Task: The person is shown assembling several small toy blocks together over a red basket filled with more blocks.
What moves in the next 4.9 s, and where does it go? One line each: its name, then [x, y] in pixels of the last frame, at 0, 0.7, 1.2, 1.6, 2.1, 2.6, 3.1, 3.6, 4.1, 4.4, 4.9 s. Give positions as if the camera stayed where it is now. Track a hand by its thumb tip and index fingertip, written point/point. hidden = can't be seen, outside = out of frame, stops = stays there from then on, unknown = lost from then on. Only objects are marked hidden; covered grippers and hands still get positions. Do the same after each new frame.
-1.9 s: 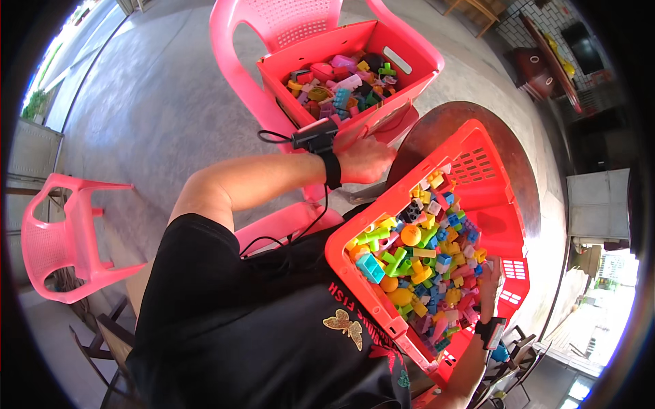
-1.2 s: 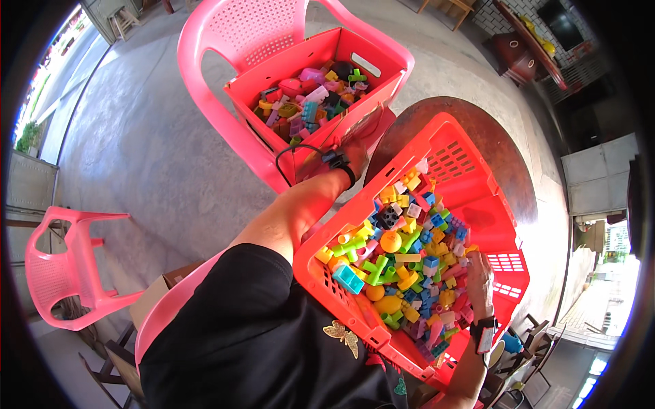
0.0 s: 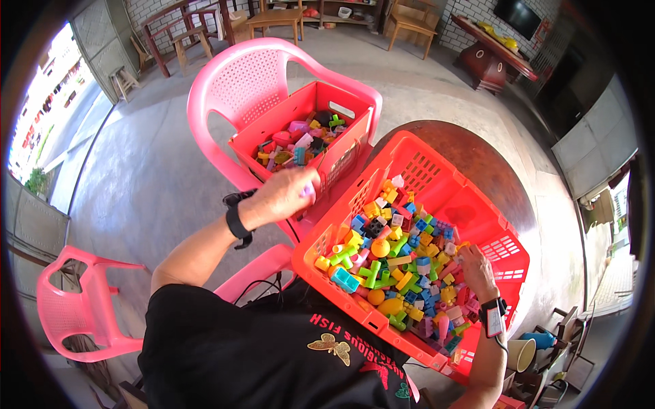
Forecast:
light purple toy block: [308, 190] [288, 96] [448, 151] [466, 233] [463, 250] [453, 232] [463, 233] [452, 240] [462, 235] [456, 235] hidden
small crumpled grey-white wipe: hidden [462, 252] [482, 240] [477, 240] [478, 239] [472, 226] [473, 236] [466, 241] [472, 241] [470, 243] [465, 242]
left hand: [310, 198]/[314, 184] [296, 99]/[290, 90] [464, 142]/[461, 144] [473, 217]/[478, 228] [475, 237]/[470, 251] [465, 218]/[469, 227] [473, 226]/[473, 235] [467, 226]/[466, 238] [465, 250]/[470, 238] [462, 249]/[468, 230] [454, 265]/[463, 242]
right hand: [467, 264]/[462, 254] [469, 259]/[467, 245] [477, 240]/[480, 235] [479, 245]/[484, 230] [478, 243]/[483, 234] [462, 250]/[466, 235] [471, 246]/[477, 231] [472, 247]/[475, 234] [474, 244]/[477, 234] [470, 247]/[476, 235] [463, 251]/[468, 238]

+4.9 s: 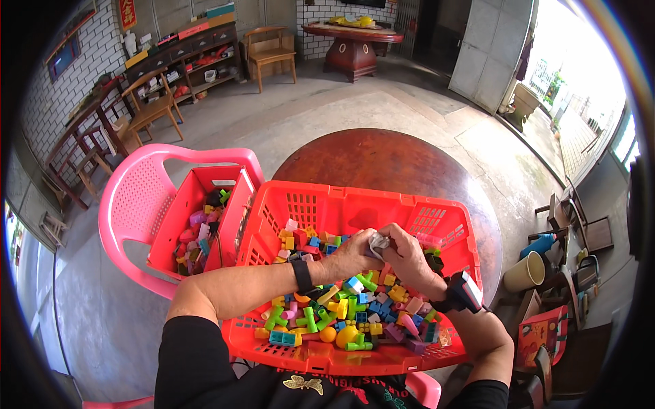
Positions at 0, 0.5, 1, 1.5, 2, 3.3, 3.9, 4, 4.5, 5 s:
left hand: [383, 269]/[381, 242] [378, 269]/[384, 225] [373, 266]/[379, 220] [374, 270]/[384, 220] [380, 269]/[377, 252] [377, 269]/[388, 225] [381, 273]/[390, 236] [381, 271]/[390, 236] [375, 261]/[379, 229] [382, 270]/[389, 235]

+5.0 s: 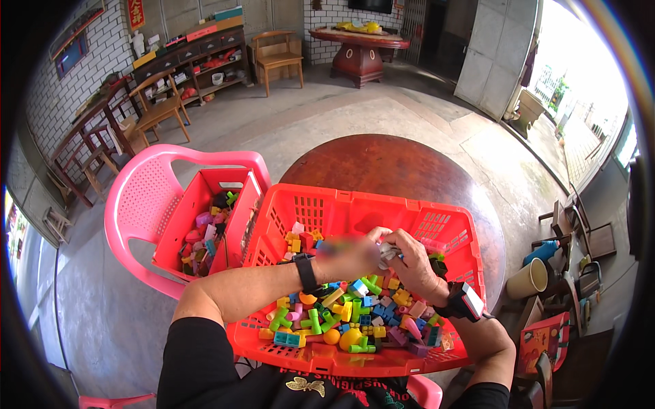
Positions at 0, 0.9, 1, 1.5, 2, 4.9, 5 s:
light purple toy block: [377, 249] [387, 246] [390, 254] [383, 261] [380, 247] [380, 241] [380, 240]
small crumpled grey-white wipe: [388, 254] [405, 235] [403, 236] [397, 240] [392, 244] [390, 240] [396, 239]
left hand: [386, 274]/[394, 239] [398, 266]/[404, 223] [394, 269]/[409, 234] [385, 279]/[400, 255] [389, 265]/[396, 236] [390, 260]/[388, 230] [391, 259]/[389, 229]
right hand: [390, 256]/[386, 243] [395, 240]/[388, 235] [397, 241]/[391, 236] [385, 266]/[376, 269] [393, 244]/[385, 237] [398, 249]/[391, 242] [399, 244]/[394, 235]

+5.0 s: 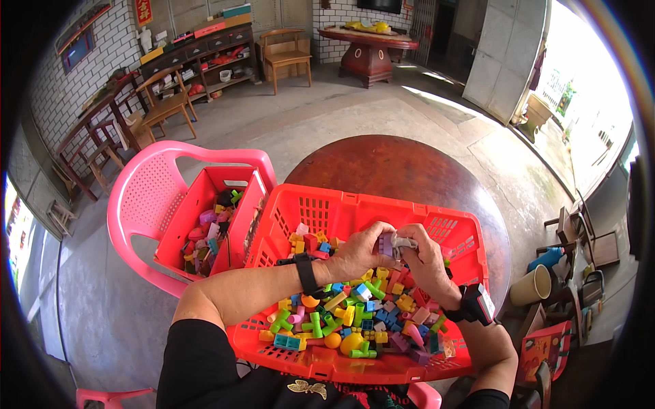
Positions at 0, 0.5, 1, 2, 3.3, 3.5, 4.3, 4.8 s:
light purple toy block: [386, 244] [389, 247] [393, 252] [397, 262] [395, 267] [399, 268] [387, 263] [386, 241]
left hand: [396, 264]/[395, 234] [397, 268]/[401, 231] [401, 268]/[404, 237] [399, 276]/[398, 250] [400, 288]/[398, 256] [401, 287]/[401, 255] [387, 279]/[393, 251] [392, 260]/[390, 226]
right hand: [405, 250]/[400, 240] [401, 252]/[401, 245] [412, 248]/[410, 239] [414, 249]/[408, 240] [411, 246]/[405, 241] [409, 250]/[403, 241] [399, 247]/[393, 235] [409, 237]/[405, 229]

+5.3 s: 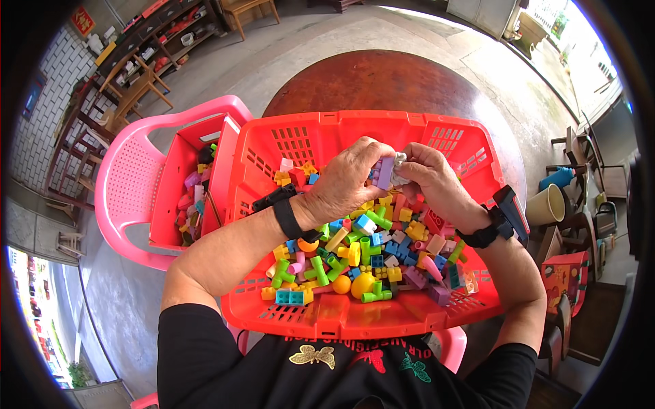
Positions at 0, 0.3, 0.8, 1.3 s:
light purple toy block: [384, 173] [376, 161] stops
small crumpled grey-white wipe: [400, 167] [387, 172] [396, 173] [395, 162]
right hand: [399, 165]/[400, 170] [392, 178]/[395, 170] [395, 173]/[393, 172] [398, 170]/[399, 162]

